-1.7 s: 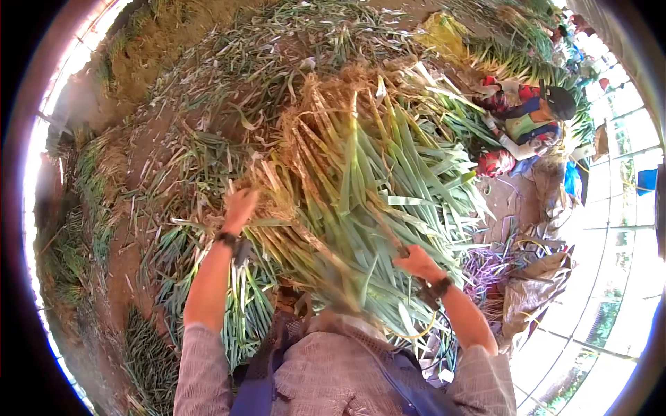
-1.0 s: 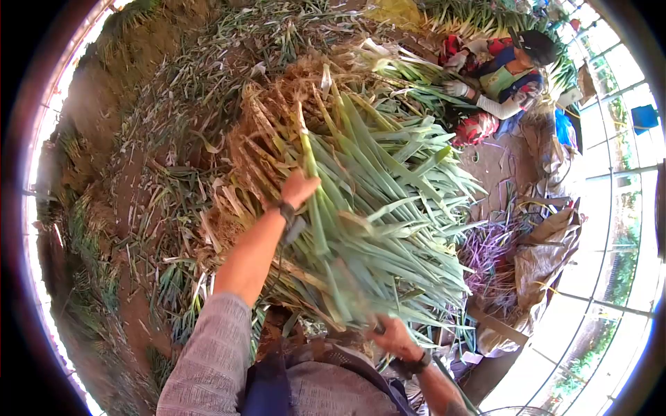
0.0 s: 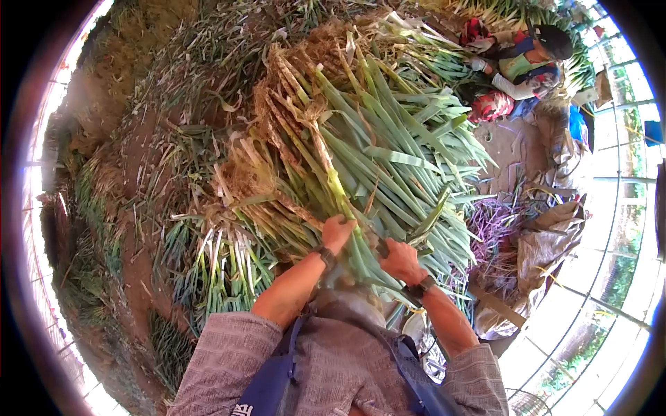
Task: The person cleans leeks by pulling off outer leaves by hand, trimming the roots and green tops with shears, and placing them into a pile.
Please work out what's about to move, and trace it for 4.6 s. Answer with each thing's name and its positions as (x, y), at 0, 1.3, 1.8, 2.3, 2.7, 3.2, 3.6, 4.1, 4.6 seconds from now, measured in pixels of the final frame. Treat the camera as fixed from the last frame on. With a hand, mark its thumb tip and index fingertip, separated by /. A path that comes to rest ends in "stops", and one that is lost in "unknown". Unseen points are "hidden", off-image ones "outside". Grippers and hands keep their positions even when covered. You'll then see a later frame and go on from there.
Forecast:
long narrow trimming tool with dark handle: (373, 236) (384, 243) (381, 228) (353, 199) (338, 211) (340, 222) (354, 227) (356, 230) (321, 210)
slender leek with roots: (340, 203) (325, 200) (324, 211) (295, 228) (297, 249) (303, 264) (297, 267) (299, 223) (266, 261)
left hand: (354, 218)/(347, 221) (333, 205)/(336, 201) (324, 183)/(332, 184) (253, 163)/(288, 180) (239, 177)/(271, 184) (228, 152)/(256, 149) (247, 145)/(259, 149) (265, 157)/(286, 159) (198, 172)/(233, 186)
right hand: (381, 251)/(384, 245) (392, 260)/(393, 250) (388, 248)/(392, 237) (359, 213)/(364, 201) (351, 224)/(353, 209) (355, 237)/(356, 226) (362, 242)/(366, 229) (361, 235)/(361, 224) (334, 224)/(338, 212)

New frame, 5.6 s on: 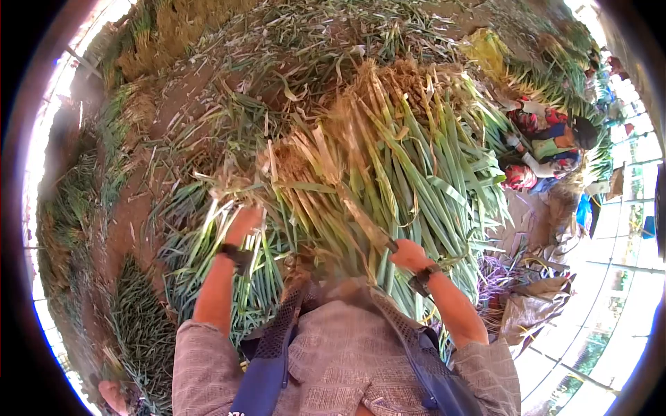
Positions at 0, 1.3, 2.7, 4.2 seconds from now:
long narrow trimming tool with dark handle: (369, 226) (435, 263) (416, 246) (419, 248)
thick leek with bushy roots: hidden (387, 199) (379, 206) (383, 184)
left hand: (261, 207)/(263, 214) (387, 179)/(388, 187) (382, 208)/(382, 207) (378, 171)/(390, 184)
right hand: (391, 251)/(395, 248) (437, 293)/(441, 287) (422, 270)/(427, 267) (428, 262)/(429, 257)

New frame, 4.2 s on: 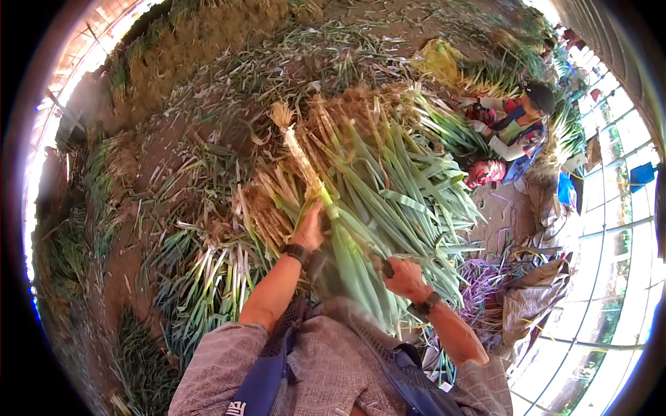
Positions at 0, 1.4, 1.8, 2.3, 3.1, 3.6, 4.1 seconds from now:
long narrow trimming tool with dark handle: (375, 258) (340, 191) (339, 202) (368, 238) (330, 193) (309, 195) (302, 209)
thick leek with bushy roots: (329, 205) (331, 214) (335, 225) (316, 198) (303, 224) (296, 242) (303, 245)
left hand: (320, 193)/(338, 204) (326, 219)/(339, 220) (322, 208)/(340, 210) (296, 171)/(301, 169) (266, 174)/(291, 181) (255, 182)/(277, 202) (256, 198)/(274, 199)
right hand: (385, 271)/(387, 266) (342, 196)/(349, 193) (359, 219)/(363, 213) (378, 244)/(376, 238) (339, 203)/(343, 194) (324, 207)/(329, 197) (310, 218)/(318, 209)

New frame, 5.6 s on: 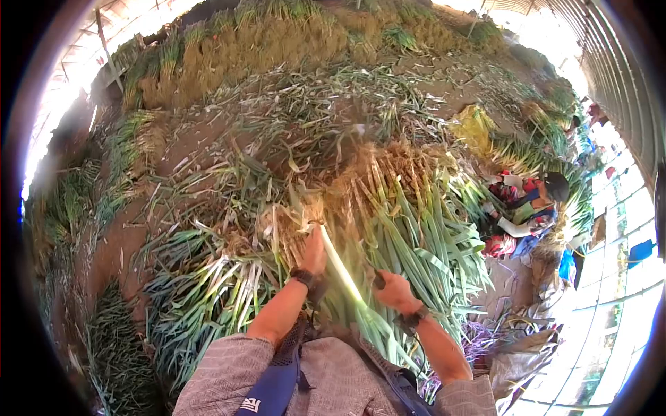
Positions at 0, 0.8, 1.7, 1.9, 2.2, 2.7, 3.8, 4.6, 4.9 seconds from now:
long narrow trimming tool with dark handle: (373, 272) (372, 279) (386, 279) (378, 275) (364, 247) (366, 238) (386, 299) (390, 297) (378, 312)
thick leek with bushy roots: (356, 296) (352, 299) (274, 217) (180, 174) (130, 236) hidden hidden hidden hidden
leek with pale stalk: hidden hidden hidden (361, 254) (361, 254) (361, 254) (361, 254) (366, 265) (343, 285)
left hand: (321, 225)/(325, 223) (309, 230)/(309, 223) (257, 183)/(265, 190) (165, 134)/(170, 142) (134, 200)/(130, 205) (307, 281)/(304, 291) (362, 229)/(356, 228) (374, 257)/(368, 257) (347, 275)/(349, 278)
right hand: (374, 281)/(377, 277) (371, 286)/(377, 283) (391, 289)/(397, 287) (384, 284)/(390, 284) (368, 254)/(377, 258) (369, 252)/(376, 253) (388, 317)/(394, 314) (391, 315)/(396, 313) (390, 328)/(392, 325)

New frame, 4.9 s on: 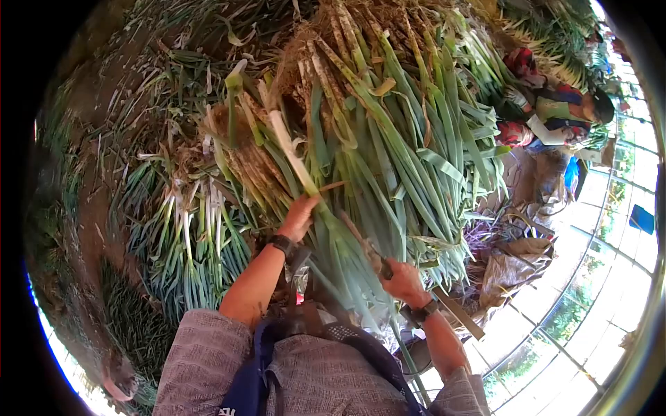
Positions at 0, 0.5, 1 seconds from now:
long narrow trimming tool with dark handle: (365, 245) (347, 224) (360, 218)
leek with pale stalk: (315, 198) (314, 185) (332, 178)
left hand: (318, 192)/(321, 193) (302, 177)/(311, 179) (326, 185)/(331, 180)
right hand: (383, 271)/(386, 264) (363, 251)/(367, 245) (367, 248)/(376, 241)

